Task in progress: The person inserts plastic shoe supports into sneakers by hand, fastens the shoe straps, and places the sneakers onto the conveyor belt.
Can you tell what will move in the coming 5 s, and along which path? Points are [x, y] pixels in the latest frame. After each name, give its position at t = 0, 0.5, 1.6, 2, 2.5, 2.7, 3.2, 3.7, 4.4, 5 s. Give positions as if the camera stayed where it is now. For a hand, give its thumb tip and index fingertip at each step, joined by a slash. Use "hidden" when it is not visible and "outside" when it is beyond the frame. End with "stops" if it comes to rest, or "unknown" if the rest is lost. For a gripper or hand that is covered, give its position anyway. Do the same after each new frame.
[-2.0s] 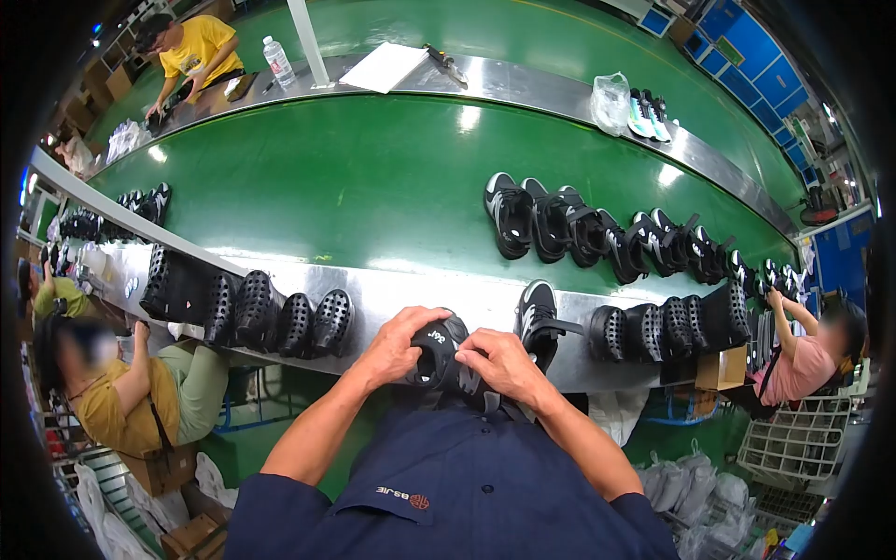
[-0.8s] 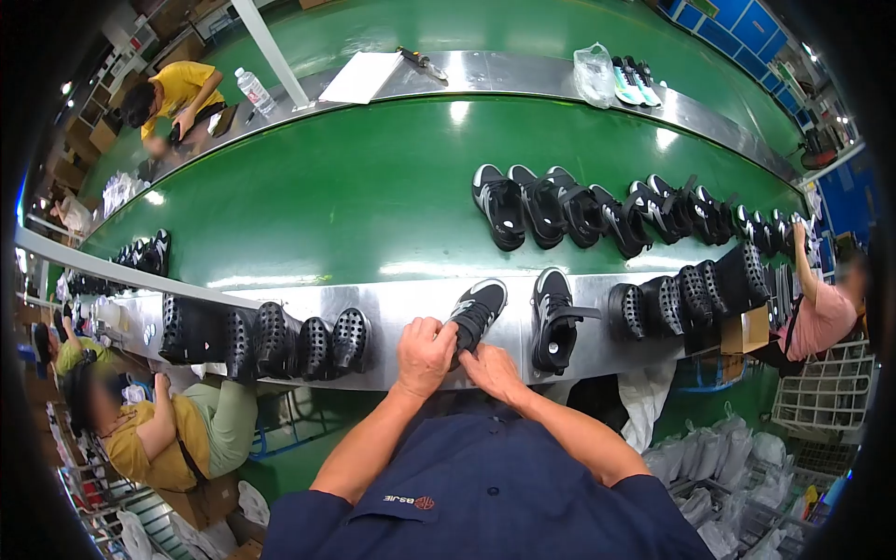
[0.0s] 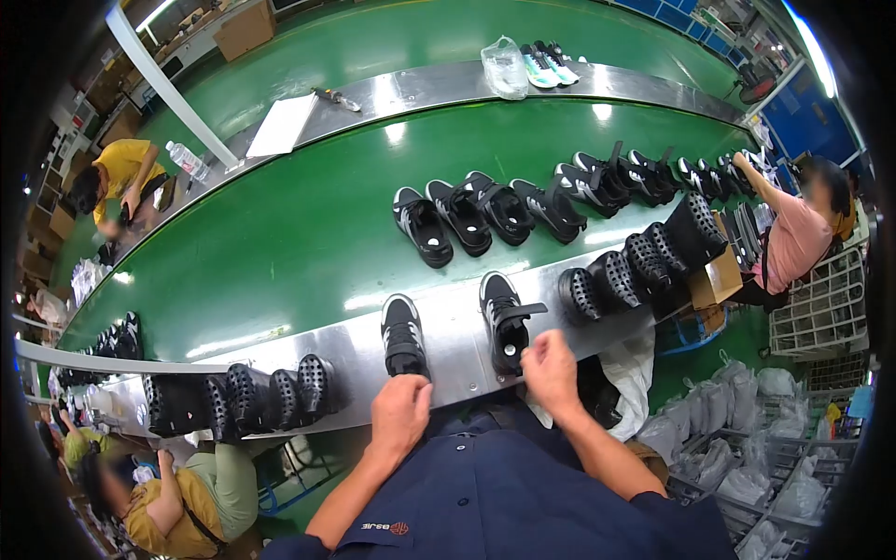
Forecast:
black and gray sneaker: [405, 340] [410, 346] [410, 346] [410, 346] [410, 346] [410, 346] [410, 346] [415, 339] [372, 322] [270, 274]
black and gray sneaker: [504, 322] [514, 323] [520, 314] [501, 319] [488, 317] [484, 318] [478, 318] [491, 322] [417, 315] [302, 265]
black and gray sneaker: [549, 210] [549, 210] [549, 210] [549, 210] [549, 210] [549, 210] [549, 210] [549, 210] [549, 210] [503, 210]
left hand: [428, 389]/[422, 386] [489, 347]/[482, 332] [530, 357]/[540, 346] [505, 365]/[492, 351] [486, 341]/[471, 335] [483, 342]/[475, 335] [480, 343]/[472, 333] [462, 386]/[462, 373] [436, 359]/[419, 352] [337, 280]/[341, 269]
right hand: [526, 355]/[535, 340] [523, 340]/[515, 325] [521, 352]/[530, 350] [518, 350]/[510, 352] [515, 320]/[518, 327] [505, 327]/[506, 336] [489, 336]/[487, 345] [510, 346]/[522, 328] [520, 308]/[524, 287] [536, 240]/[530, 232]

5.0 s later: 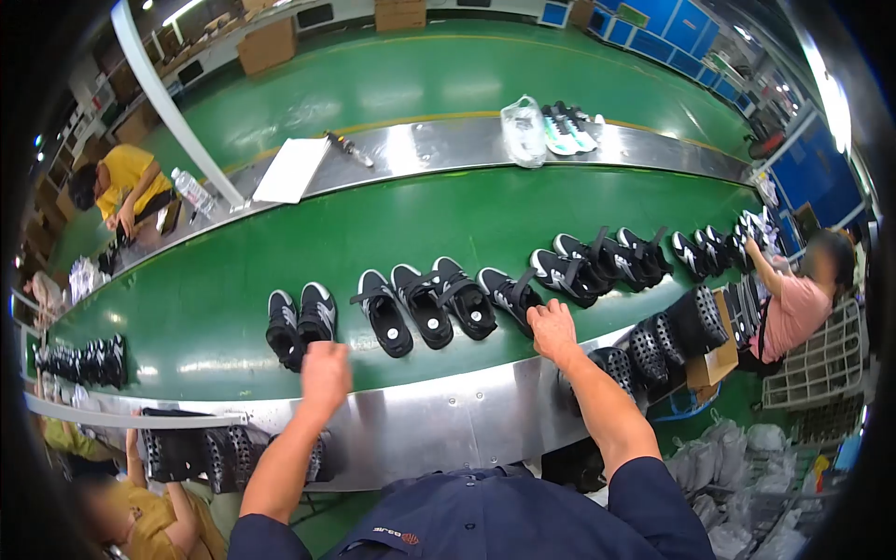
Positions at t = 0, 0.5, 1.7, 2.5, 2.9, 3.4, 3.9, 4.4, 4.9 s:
black and gray sneaker: [384, 312] [379, 308] [433, 414] [429, 418] [429, 418] [443, 405] [442, 407] [442, 407] [445, 398]
black and gray sneaker: [421, 305] [418, 305] [473, 406] [494, 387] [492, 386] [487, 402] stops
black and gray sneaker: [463, 297] [458, 298] [479, 266] stops
black and gray sneaker: [511, 298] [490, 285] [514, 276] stops
black perforated plastic shoe support: hidden hidden [630, 385] [507, 412] hidden hidden hidden hidden hidden
black perforated plastic shoe support: hidden hidden hidden hidden hidden [279, 469] [274, 472] [422, 483] [468, 454]
left hand: [341, 363]/[345, 352] [429, 347]/[421, 328] [511, 429]/[513, 405] [499, 410]/[494, 376] [490, 416]/[470, 380] [451, 441]/[433, 417] [291, 486]/[269, 485] [422, 471]/[411, 443] [452, 416]/[443, 412]
right hand: [541, 332]/[536, 324] [476, 336]/[472, 307] [626, 416]/[646, 411] [508, 428]/[518, 414] [509, 412]/[519, 409] [495, 430]/[514, 420] [435, 484]/[445, 474] [428, 497]/[422, 489] [481, 468]/[501, 464]

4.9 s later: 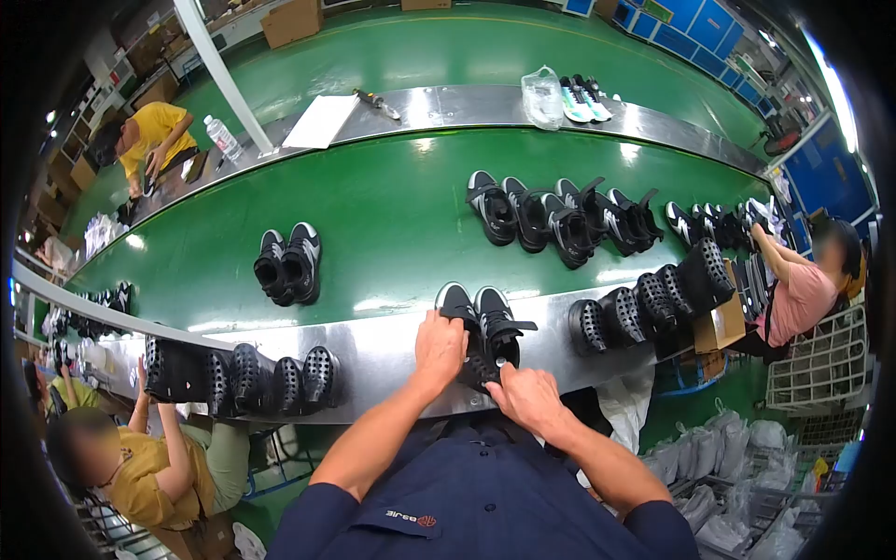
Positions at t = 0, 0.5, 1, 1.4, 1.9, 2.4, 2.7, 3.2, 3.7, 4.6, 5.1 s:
black and gray sneaker: [458, 322] [446, 331] [451, 331] [448, 337] [403, 312] [299, 259] stops
black and gray sneaker: [498, 329] [498, 329] [498, 329] [501, 331] [443, 305] [342, 249] stops
black and gray sneaker: [490, 207] [490, 207] [490, 207] [490, 207] [490, 207] [490, 207] [472, 203] [446, 295] [442, 320] [439, 329] [439, 329]
black and gray sneaker: [526, 214] [526, 214] [526, 214] [526, 214] [526, 214] [526, 214] [510, 203] [496, 290] [496, 325] [512, 333] [506, 331]
black and gray sneaker: [566, 231] [566, 231] [566, 231] [566, 231] [566, 231] [566, 231] [543, 234] [528, 211] stops
black and gray sneaker: [582, 211] [582, 211] [582, 211] [582, 211] [582, 211] [582, 211] [564, 211] [555, 205] stops
black perforated plastic shoe support: hidden hidden hidden hidden hidden hidden hidden [661, 273] [636, 307] [517, 354] hidden
left hand: [464, 335]/[456, 330] [449, 342]/[451, 343] [450, 366]/[431, 326] [454, 385]/[452, 360] [445, 347]/[428, 338] [471, 267]/[477, 244] [512, 254]/[516, 223] [492, 337]/[483, 321] [486, 343]/[474, 315] [510, 338]/[509, 326] [488, 344]/[482, 316]
right hand: [491, 385]/[511, 383] [461, 367]/[464, 360] [463, 356]/[479, 337] [491, 359]/[499, 357] [520, 361]/[526, 345] [575, 260]/[573, 234] [560, 265]/[563, 234] [586, 274]/[602, 261] [625, 333]/[650, 326] [511, 370]/[532, 348] [511, 349]/[525, 347]

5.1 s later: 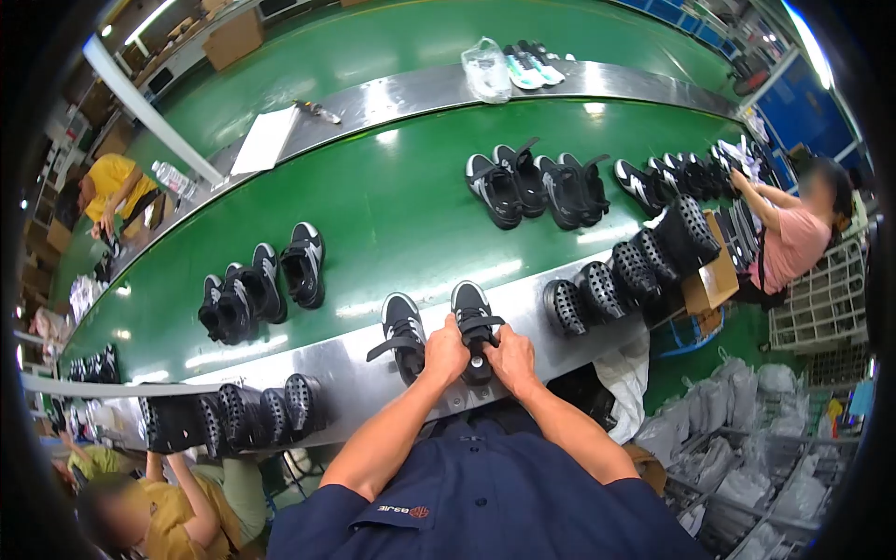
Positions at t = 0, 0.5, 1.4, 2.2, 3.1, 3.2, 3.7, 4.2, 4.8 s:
black and gray sneaker: [403, 336] [401, 338] [390, 344] [421, 330] [415, 329] [410, 329] [405, 335] [402, 343] [391, 400]
black and gray sneaker: [475, 329] [457, 338] stops
black perforated plastic shoe support: hidden [299, 404] [306, 395] [453, 391] hidden hidden hidden hidden hidden
left hand: [460, 344]/[449, 316] [430, 375]/[399, 354] [314, 437]/[287, 431] [433, 363]/[428, 347] [424, 352]/[428, 342] [420, 349]/[420, 338] [417, 357]/[417, 344] [403, 372]/[399, 360] [368, 408]/[377, 368]
right hand: [484, 346]/[499, 341] [472, 353]/[483, 343] [386, 401]/[394, 375] [464, 413]/[487, 406] [433, 368]/[436, 358] [429, 364]/[429, 355] [428, 360]/[435, 348] [427, 368]/[438, 368] [400, 422]/[398, 407]

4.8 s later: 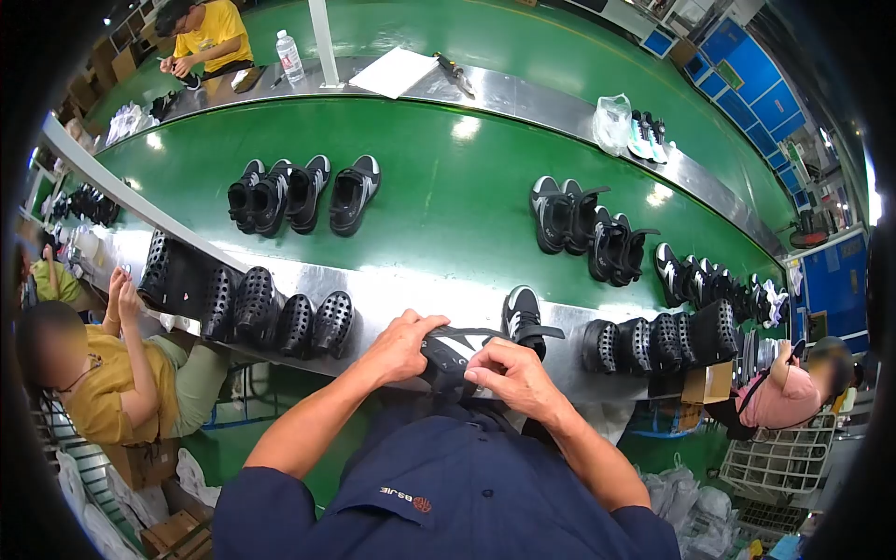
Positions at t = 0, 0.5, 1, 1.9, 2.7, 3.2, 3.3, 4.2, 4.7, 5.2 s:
black and gray sneaker: [456, 356] [460, 381] [459, 382] [449, 335] [450, 320] stops
black and gray sneaker: [524, 322] [524, 322] [524, 322] [524, 322] [524, 322] [521, 338] [524, 340] [523, 347] [513, 346] [528, 350]
left hand: [417, 355]/[446, 321] [421, 363]/[467, 334] [424, 360]/[465, 325] [419, 353]/[410, 317] [437, 344]/[441, 332] [518, 362]/[506, 357] [520, 356]/[505, 354] [509, 355]/[504, 366] [502, 355]/[499, 365] [516, 375]/[510, 379]
right hand: [468, 378]/[470, 363] [460, 363]/[467, 361] [451, 357]/[461, 355] [489, 339]/[493, 339] [454, 350]/[466, 347] [495, 363]/[496, 370] [499, 359]/[497, 371] [534, 332]/[528, 347] [519, 360]/[515, 369] [535, 373]/[540, 375]

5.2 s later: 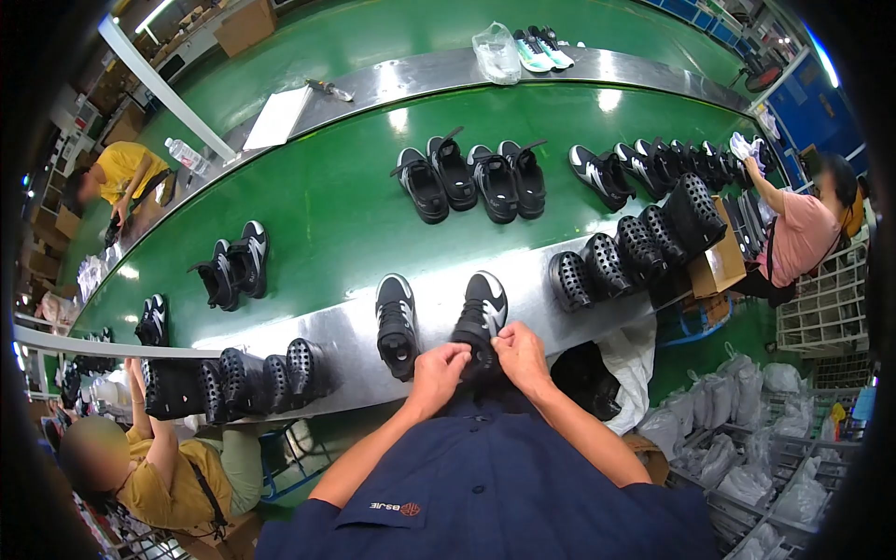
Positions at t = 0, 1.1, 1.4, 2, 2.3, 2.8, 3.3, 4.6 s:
black and gray sneaker: [396, 325] [389, 332] [357, 304] [272, 275] stops
black and gray sneaker: [479, 321] [424, 317] [393, 295] [304, 251] stops
black and gray sneaker: [421, 185] [421, 185] [421, 185] [421, 185] [396, 166] [416, 260] [435, 308] [426, 318]
black and gray sneaker: [452, 172] [452, 172] [452, 172] [452, 172] [427, 154] [460, 253] [482, 294] [502, 302]
black and gray sneaker: [493, 183] [493, 183] [493, 183] [473, 180] [513, 164] [505, 172] stops
black and gray sneaker: [524, 178] [524, 178] [524, 178] [506, 170] [542, 160] [538, 172] stops
left hand: [468, 353]/[467, 358] [428, 391]/[434, 364] [396, 338]/[384, 326] [409, 256]/[409, 219] [433, 215]/[430, 183] [459, 304]/[443, 294] [468, 342]/[459, 328] [503, 323]/[487, 277]
right hand: [494, 341]/[503, 340] [445, 343]/[449, 333] [486, 325]/[489, 310] [486, 223]/[490, 197] [522, 189]/[530, 172] [663, 294]/[680, 290] [630, 276]/[658, 269] [518, 325]/[531, 313]

